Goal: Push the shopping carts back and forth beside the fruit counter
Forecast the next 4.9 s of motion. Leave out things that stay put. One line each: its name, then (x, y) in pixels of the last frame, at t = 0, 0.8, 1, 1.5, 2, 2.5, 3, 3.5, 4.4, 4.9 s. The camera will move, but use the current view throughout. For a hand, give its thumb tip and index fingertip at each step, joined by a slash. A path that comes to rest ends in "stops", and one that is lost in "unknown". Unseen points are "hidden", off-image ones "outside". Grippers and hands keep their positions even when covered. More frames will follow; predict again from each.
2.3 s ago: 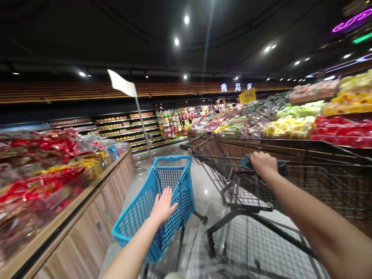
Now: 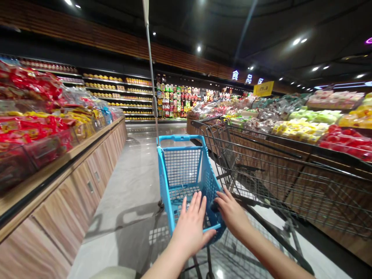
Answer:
small blue shopping cart with flag: (189, 195) (186, 197) (185, 196) (185, 198) (184, 191) (190, 194) (189, 195) (193, 200) (188, 201) (186, 207)
dark teal cloth: (216, 206) (214, 199) (212, 197) (210, 207) (210, 193) (218, 205) (208, 189) (214, 215) (208, 199) (214, 193)
right hand: (221, 205)/(213, 201) (212, 194)/(211, 194) (212, 195)/(210, 195) (212, 208)/(205, 203) (213, 190)/(209, 187) (217, 199)/(213, 198) (207, 185)/(205, 186) (213, 211)/(210, 215) (206, 189)/(204, 189) (201, 203)/(198, 206)

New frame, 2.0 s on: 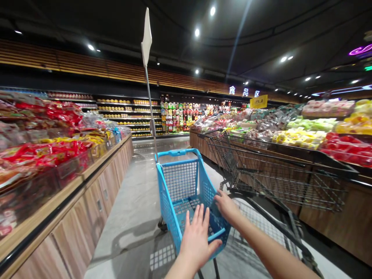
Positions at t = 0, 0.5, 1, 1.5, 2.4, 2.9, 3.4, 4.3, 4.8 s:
small blue shopping cart with flag: (189, 204) (195, 208) (194, 208) (198, 213) (194, 214) (192, 219) (186, 204) (180, 199) (173, 207)
dark teal cloth: (216, 206) (224, 218) (213, 202) (219, 228) (213, 213) (219, 206) (200, 200) (195, 186) (192, 194)
left hand: (219, 241)/(210, 209) (223, 257)/(214, 217) (209, 239)/(200, 210) (203, 230)/(191, 208) (200, 238)/(189, 208) (190, 239)/(183, 209) (183, 224)/(180, 199) (178, 215)/(174, 197) (163, 230)/(163, 203)
right hand: (218, 203)/(214, 200) (223, 212)/(219, 212) (211, 198)/(210, 200) (219, 225)/(216, 228) (211, 202)/(209, 202) (207, 217)/(205, 220) (199, 203)/(198, 203) (190, 184)/(191, 187) (185, 194)/(187, 198)

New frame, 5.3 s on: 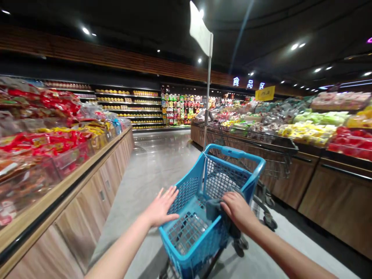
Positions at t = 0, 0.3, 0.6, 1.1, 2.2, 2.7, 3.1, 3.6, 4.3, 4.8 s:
small blue shopping cart with flag: (203, 209) (235, 206) (248, 205) (254, 204) (257, 207) (259, 206) (246, 201) (217, 193) stops
dark teal cloth: (216, 208) (264, 196) (272, 202) (286, 194) (256, 203) (289, 198) (268, 191) (215, 192) (223, 186) (231, 182)
left hand: (179, 216)/(179, 191) (206, 201)/(202, 185) (236, 213)/(227, 196) (239, 209)/(228, 190) unknown
right hand: (223, 202)/(223, 204) (264, 192)/(267, 196) (266, 200)/(269, 203) (288, 193)/(288, 192) (262, 203)/(257, 197) (290, 200)/(286, 195) (270, 192)/(268, 190) (216, 190)/(217, 191) (222, 185)/(223, 187) (228, 183)/(231, 183)

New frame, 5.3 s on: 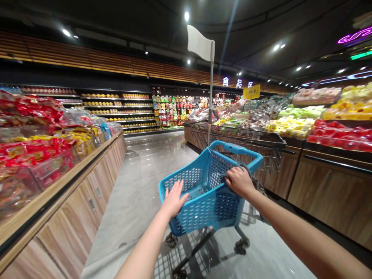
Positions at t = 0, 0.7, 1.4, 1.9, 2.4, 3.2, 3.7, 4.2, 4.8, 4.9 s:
small blue shopping cart with flag: (206, 192) (211, 194) (219, 198) (226, 202) (235, 208) (247, 209) (246, 209) (247, 211) (244, 206) (242, 206)
dark teal cloth: (227, 178) (217, 187) (241, 182) (231, 207) (256, 197) (282, 198) (265, 199) (275, 227) (264, 219) (263, 230)
left hand: (187, 194)/(183, 182) (195, 192)/(190, 182) (206, 210)/(204, 192) (201, 212)/(202, 199) (219, 233)/(219, 215) (250, 256)/(247, 215) (253, 256)/(247, 214) (251, 262)/(247, 219) (242, 246)/(237, 211) (240, 248)/(236, 212)
right hand: (226, 178)/(229, 179) (215, 184)/(219, 188) (243, 179)/(244, 179) (235, 202)/(231, 201) (255, 194)/(252, 195) (272, 219)/(267, 214) (269, 196)/(265, 192) (274, 221)/(270, 217) (264, 212)/(262, 212) (264, 223)/(263, 222)

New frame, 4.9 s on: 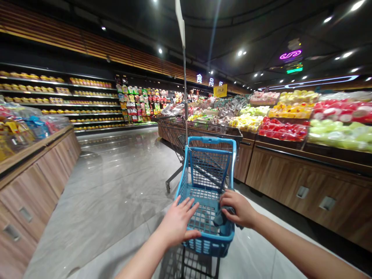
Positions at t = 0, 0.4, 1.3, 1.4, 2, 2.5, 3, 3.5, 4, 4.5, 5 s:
small blue shopping cart with flag: (206, 199) (206, 200) (205, 199) (205, 202) (207, 201) (205, 203) (205, 201) (200, 198) (196, 198) (204, 197) (207, 195)
dark teal cloth: (222, 218) (227, 182) (224, 197) (224, 209) (228, 185) (220, 231) (225, 190) (222, 190) (203, 195) (226, 183) (206, 192)
left hand: (202, 240)/(200, 206) (200, 240)/(200, 208) (200, 237)/(199, 207) (199, 235)/(198, 208) (197, 228)/(192, 225) (188, 220)/(191, 217) (182, 218)/(188, 219) (223, 246)/(212, 217) (165, 239)/(168, 211) (179, 206)/(172, 193) (181, 197)/(174, 184)
right hand: (223, 211)/(222, 211) (226, 174)/(228, 175) (219, 201)/(220, 197) (216, 216)/(219, 214) (225, 184)/(224, 186) (217, 239)/(215, 238) (222, 184)/(224, 188) (219, 183)/(222, 190) (205, 189)/(208, 193) (223, 181)/(227, 183) (207, 191)/(211, 190)

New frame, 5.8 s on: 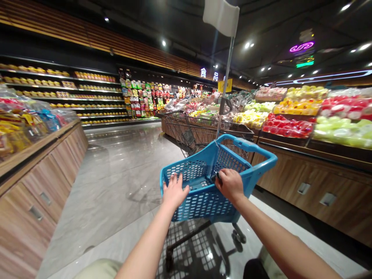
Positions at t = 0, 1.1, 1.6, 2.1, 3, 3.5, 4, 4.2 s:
small blue shopping cart with flag: (211, 185) (214, 184) (216, 184) (219, 182) (222, 183) (218, 184) stops
dark teal cloth: (218, 178) (216, 180) (240, 171) (205, 181) (209, 184) (245, 173) (219, 178) (215, 179)
left hand: (187, 186)/(180, 174) (189, 192)/(188, 179) (187, 196)/(186, 182) (189, 194)/(186, 178) (190, 195)/(187, 179) (188, 195)/(186, 179) (187, 195)/(185, 180) (185, 196)/(183, 181)
right hand: (218, 177)/(219, 177) (217, 181)/(217, 177) (239, 173)/(239, 168) (206, 184)/(204, 178) (211, 185)/(209, 179) (248, 176)/(244, 170) (222, 180)/(220, 175) (215, 181)/(214, 176)

